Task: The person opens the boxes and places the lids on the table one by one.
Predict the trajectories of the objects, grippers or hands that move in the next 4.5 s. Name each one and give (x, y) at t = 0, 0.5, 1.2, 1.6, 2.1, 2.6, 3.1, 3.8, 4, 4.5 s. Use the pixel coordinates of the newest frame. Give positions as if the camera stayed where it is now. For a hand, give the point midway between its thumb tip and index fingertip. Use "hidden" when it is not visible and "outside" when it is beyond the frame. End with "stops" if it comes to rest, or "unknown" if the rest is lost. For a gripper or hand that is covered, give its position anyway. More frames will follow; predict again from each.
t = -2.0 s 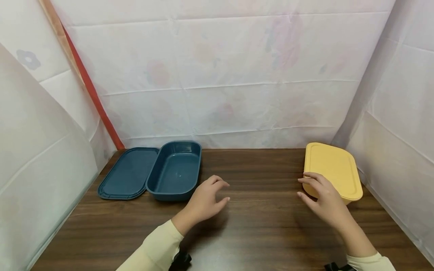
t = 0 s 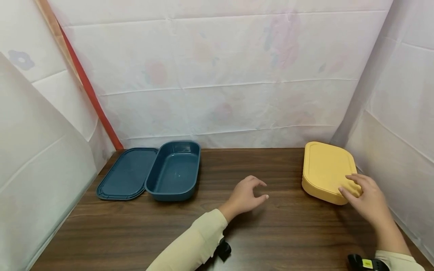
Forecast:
yellow plastic lid: (330, 169) (330, 169) (330, 169) (330, 170) (332, 169) (330, 171) (328, 174) (324, 175) (323, 175) hidden
yellow plastic box: (322, 195) (322, 195) (322, 195) (324, 195) (327, 195) (327, 199) (326, 203) (324, 205) (323, 205) hidden
left hand: (262, 192) (275, 190) (288, 178) (297, 175) (302, 176) (301, 178) (303, 180) (298, 180) (296, 180) unknown
right hand: (340, 184) (349, 182) (352, 181) (353, 182) (351, 183) (349, 184) (348, 187) (344, 187) (343, 187) unknown

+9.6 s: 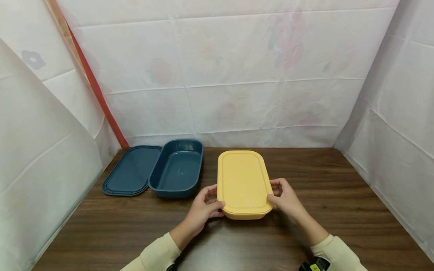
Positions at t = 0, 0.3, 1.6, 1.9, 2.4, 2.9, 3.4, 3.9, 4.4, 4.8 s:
left hand: (217, 194) (216, 194) (209, 201) (211, 201) (222, 212) (227, 214) (226, 213) (225, 211) (225, 207) (223, 204)
right hand: (264, 191) (263, 191) (270, 196) (265, 200) (254, 208) (251, 213) (252, 213) (252, 212) (254, 209) (256, 207)

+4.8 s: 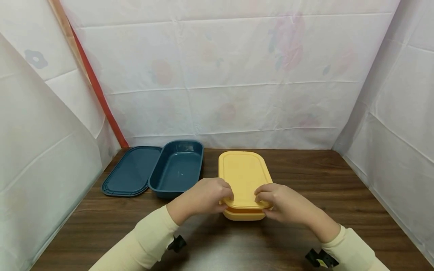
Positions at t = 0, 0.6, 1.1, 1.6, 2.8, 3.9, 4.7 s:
yellow plastic lid: (245, 179) (246, 178) (249, 177) (252, 176) (256, 176) (260, 173) (264, 169)
left hand: (224, 205) (226, 200) (235, 198) (238, 197) (221, 195) (209, 197) (211, 203)
right hand: (257, 207) (257, 206) (256, 202) (258, 202) (267, 202) (273, 203) (278, 199)

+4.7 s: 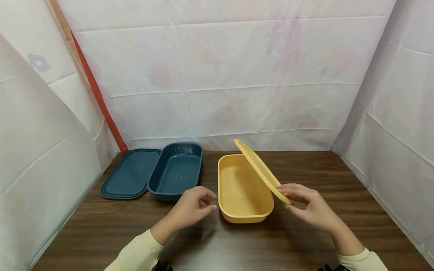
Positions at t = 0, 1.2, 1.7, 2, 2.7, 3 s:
yellow plastic lid: (262, 171) (272, 166) (277, 164) (281, 162) (291, 165) hidden
right hand: (277, 200) (286, 195) (291, 189) (296, 186) (307, 181) unknown

